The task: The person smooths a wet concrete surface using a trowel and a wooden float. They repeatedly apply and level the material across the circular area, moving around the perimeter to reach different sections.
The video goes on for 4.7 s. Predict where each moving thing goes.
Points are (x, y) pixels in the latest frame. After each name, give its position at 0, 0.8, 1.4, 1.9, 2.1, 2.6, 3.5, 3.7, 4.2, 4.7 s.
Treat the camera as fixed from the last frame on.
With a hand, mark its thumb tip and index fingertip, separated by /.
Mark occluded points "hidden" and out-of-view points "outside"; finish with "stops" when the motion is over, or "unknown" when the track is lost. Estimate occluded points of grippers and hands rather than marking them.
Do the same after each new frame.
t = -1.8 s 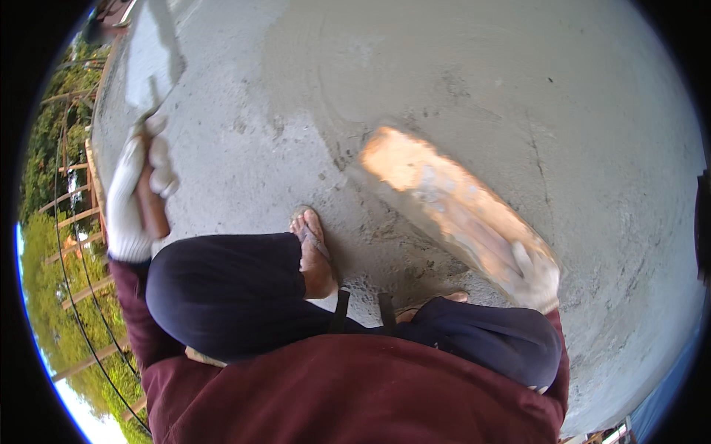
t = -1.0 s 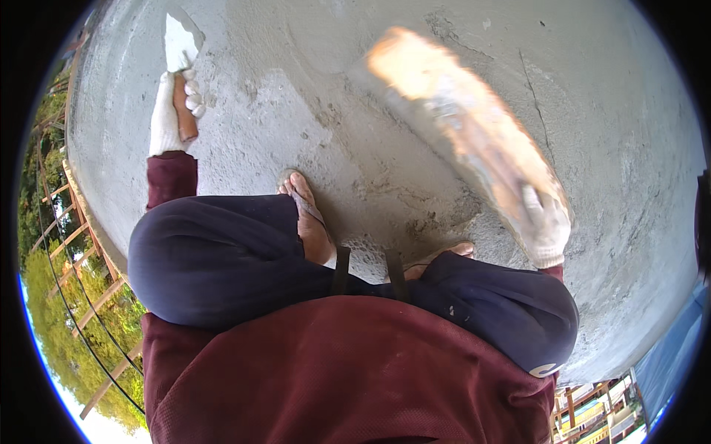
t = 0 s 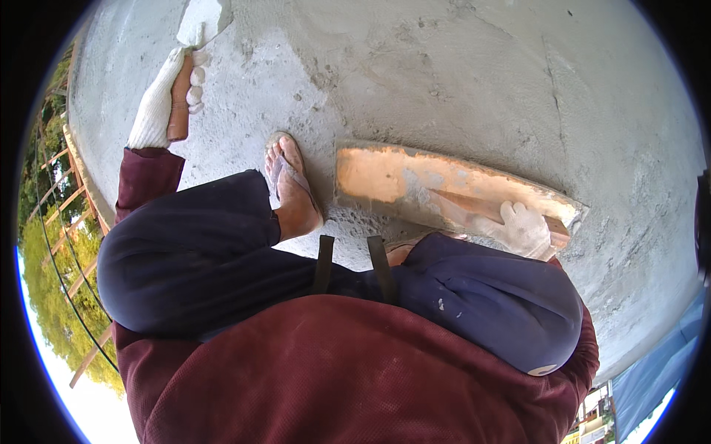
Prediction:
long wooden float: (455, 194) (572, 78) (584, 95) (426, 32) (430, 95) (583, 115) (559, 2) outside outside (409, 31)
pointed steel trowel with wooden handle: (194, 44) (215, 9) (219, 21) (201, 35) (203, 36) (213, 8) (159, 78) (167, 79) (162, 102) (164, 81)
left hand: (178, 55)/(203, 56) (198, 20)/(224, 25) (208, 31)/(228, 37) (191, 46)/(215, 47) (191, 47)/(215, 50) (212, 12)/(228, 13) (148, 107)/(173, 92) (152, 110)/(175, 100) (147, 126)/(168, 119) (151, 104)/(175, 93)
right hand: (494, 222)/(470, 212) (578, 108)/(588, 80) (592, 97)/(614, 90) (435, 43)/(422, 10) (457, 113)/(437, 84) (587, 147)/(615, 126) outside outside outside (469, 37)/(431, 12)

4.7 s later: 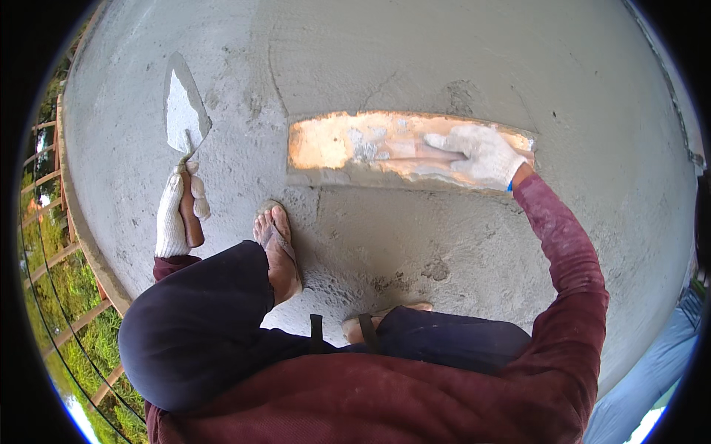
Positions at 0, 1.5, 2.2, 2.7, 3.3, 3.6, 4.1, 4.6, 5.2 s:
long wooden float: (409, 151) (499, 245) outside outside outside (626, 420) hidden hidden outside
pointed steel trowel with wooden handle: (187, 150) (279, 34) hidden hidden (423, 441) outside outside outside outside
left hand: (175, 175)/(196, 164) (235, 95)/(246, 79) unknown
right hand: (454, 166)/(431, 138) (556, 249)/(548, 227) outside outside outside/(595, 437) (631, 415)/(630, 407) unknown

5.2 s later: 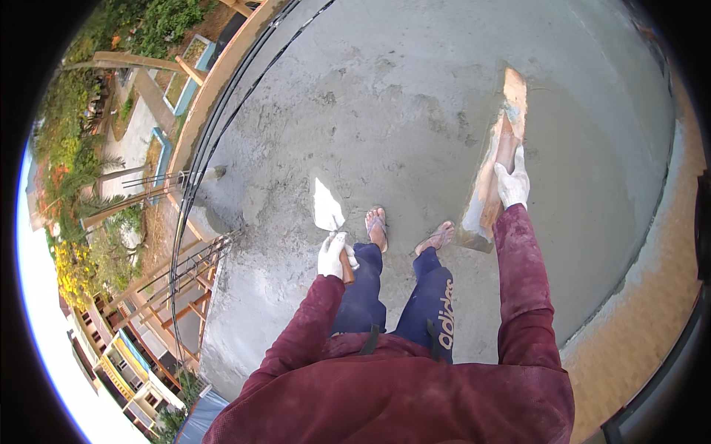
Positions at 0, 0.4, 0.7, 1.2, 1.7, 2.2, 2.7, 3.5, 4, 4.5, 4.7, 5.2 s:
long wooden float: (499, 155) (423, 146) (419, 146) (401, 85) (427, 122) (438, 83) (445, 76) (445, 136) (484, 141) (498, 166) (463, 121) (517, 129)
pointed steel trowel with wooden handle: (331, 224) (381, 216) (379, 195) (385, 153) (379, 154) (377, 148) (376, 150) (373, 161) (388, 159) (394, 160) (414, 163) (403, 159)
left hand: (339, 235)/(342, 236) (391, 231)/(389, 230) (387, 213)/(387, 214) (388, 173)/(388, 168) (381, 179)/(381, 171) (381, 165)/(382, 162) (378, 169)/(379, 164) (369, 176)/(370, 173) (381, 169)/(382, 166) (389, 172)/(389, 168) (408, 175)/(407, 172) (397, 172)/(397, 169)
right hand: (497, 166)/(519, 146) (431, 163)/(429, 145) (430, 169)/(430, 154) (407, 94)/(397, 80) (437, 137)/(439, 121) (441, 90)/(442, 72) (442, 84)/(445, 68) (449, 157)/(450, 141) (483, 155)/(487, 142) (491, 185)/(500, 174) (462, 129)/(460, 118) (515, 132)/(522, 123)

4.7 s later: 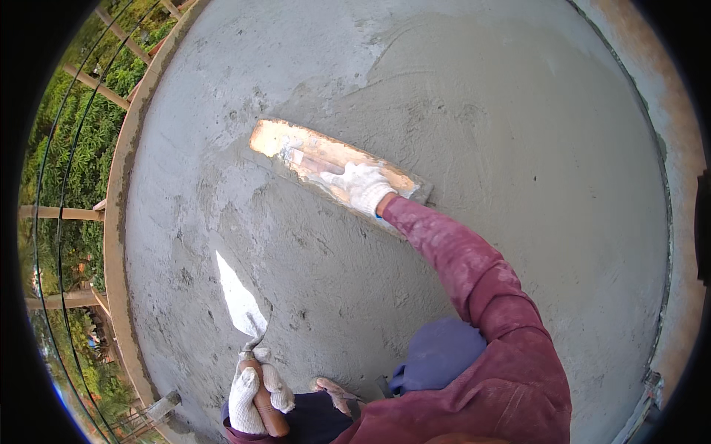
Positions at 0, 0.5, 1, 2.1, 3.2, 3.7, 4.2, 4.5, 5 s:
long wooden float: (336, 172) (422, 111) (548, 223) (483, 139) (414, 173) (419, 267) (416, 124) (498, 134) (575, 286)
pointed steel trowel with wooden handle: (252, 331) (239, 330) (241, 342) (230, 348) (192, 364) (223, 345) (243, 311) (242, 311) (259, 281)
left hand: (244, 368)/(259, 350) (232, 367)/(246, 353) (227, 385)/(247, 364) (226, 383)/(236, 365) (187, 388)/(196, 363) (208, 370)/(223, 352) (227, 335)/(243, 326) (228, 331)/(241, 325) (240, 308)/(261, 297)
right hand: (344, 185)/(328, 172) (423, 116)/(419, 98) (549, 246)/(575, 227) (491, 152)/(505, 129) (429, 190)/(416, 171) (474, 287)/(459, 281) (428, 139)/(419, 121) (500, 138)/(502, 125) (573, 294)/(588, 287)

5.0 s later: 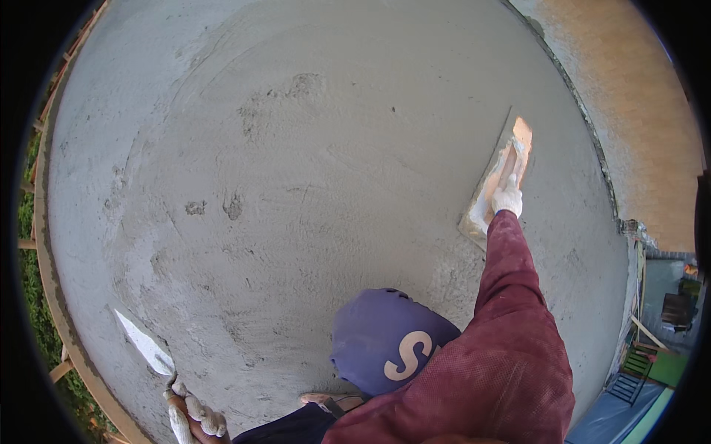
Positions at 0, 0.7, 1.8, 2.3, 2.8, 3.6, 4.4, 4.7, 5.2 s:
long wooden float: (500, 180) (524, 261) (248, 64) (170, 187) (232, 295) (220, 335) (168, 360) (177, 378) (167, 363)
pointed steel trowel with wooden handle: (164, 369) (161, 372) outside outside outside outside outside outside outside
left hand: (166, 404)/(178, 381) (163, 393)/(167, 378) outside outside outside outside outside outside outside
right hand: (502, 188)/(516, 174) (511, 265)/(534, 270) (260, 75)/(262, 45) (191, 186)/(170, 169) (282, 276)/(247, 259) (246, 312)/(214, 320) (221, 367)/(201, 357) (232, 374)/(215, 364) (221, 373)/(226, 366)

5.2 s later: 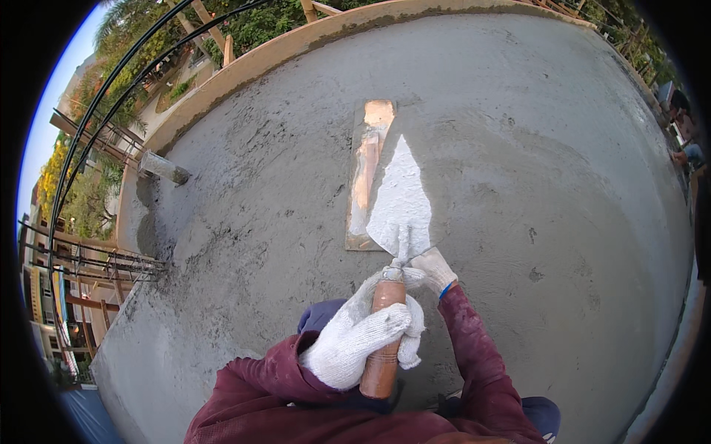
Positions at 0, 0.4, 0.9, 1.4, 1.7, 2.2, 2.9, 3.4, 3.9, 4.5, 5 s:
pointed steel trowel with wooden handle: (400, 244) (426, 279) (115, 376) (48, 327) hidden hidden outside outside hidden hidden hidden
left hand: (399, 310)/(414, 281) (459, 344)/(439, 319) (140, 406)/(144, 401) (54, 336)/(62, 342) unknown
right hand: (404, 254)/(402, 257) (476, 262)/(477, 259) outside (579, 401)/(535, 333) unknown

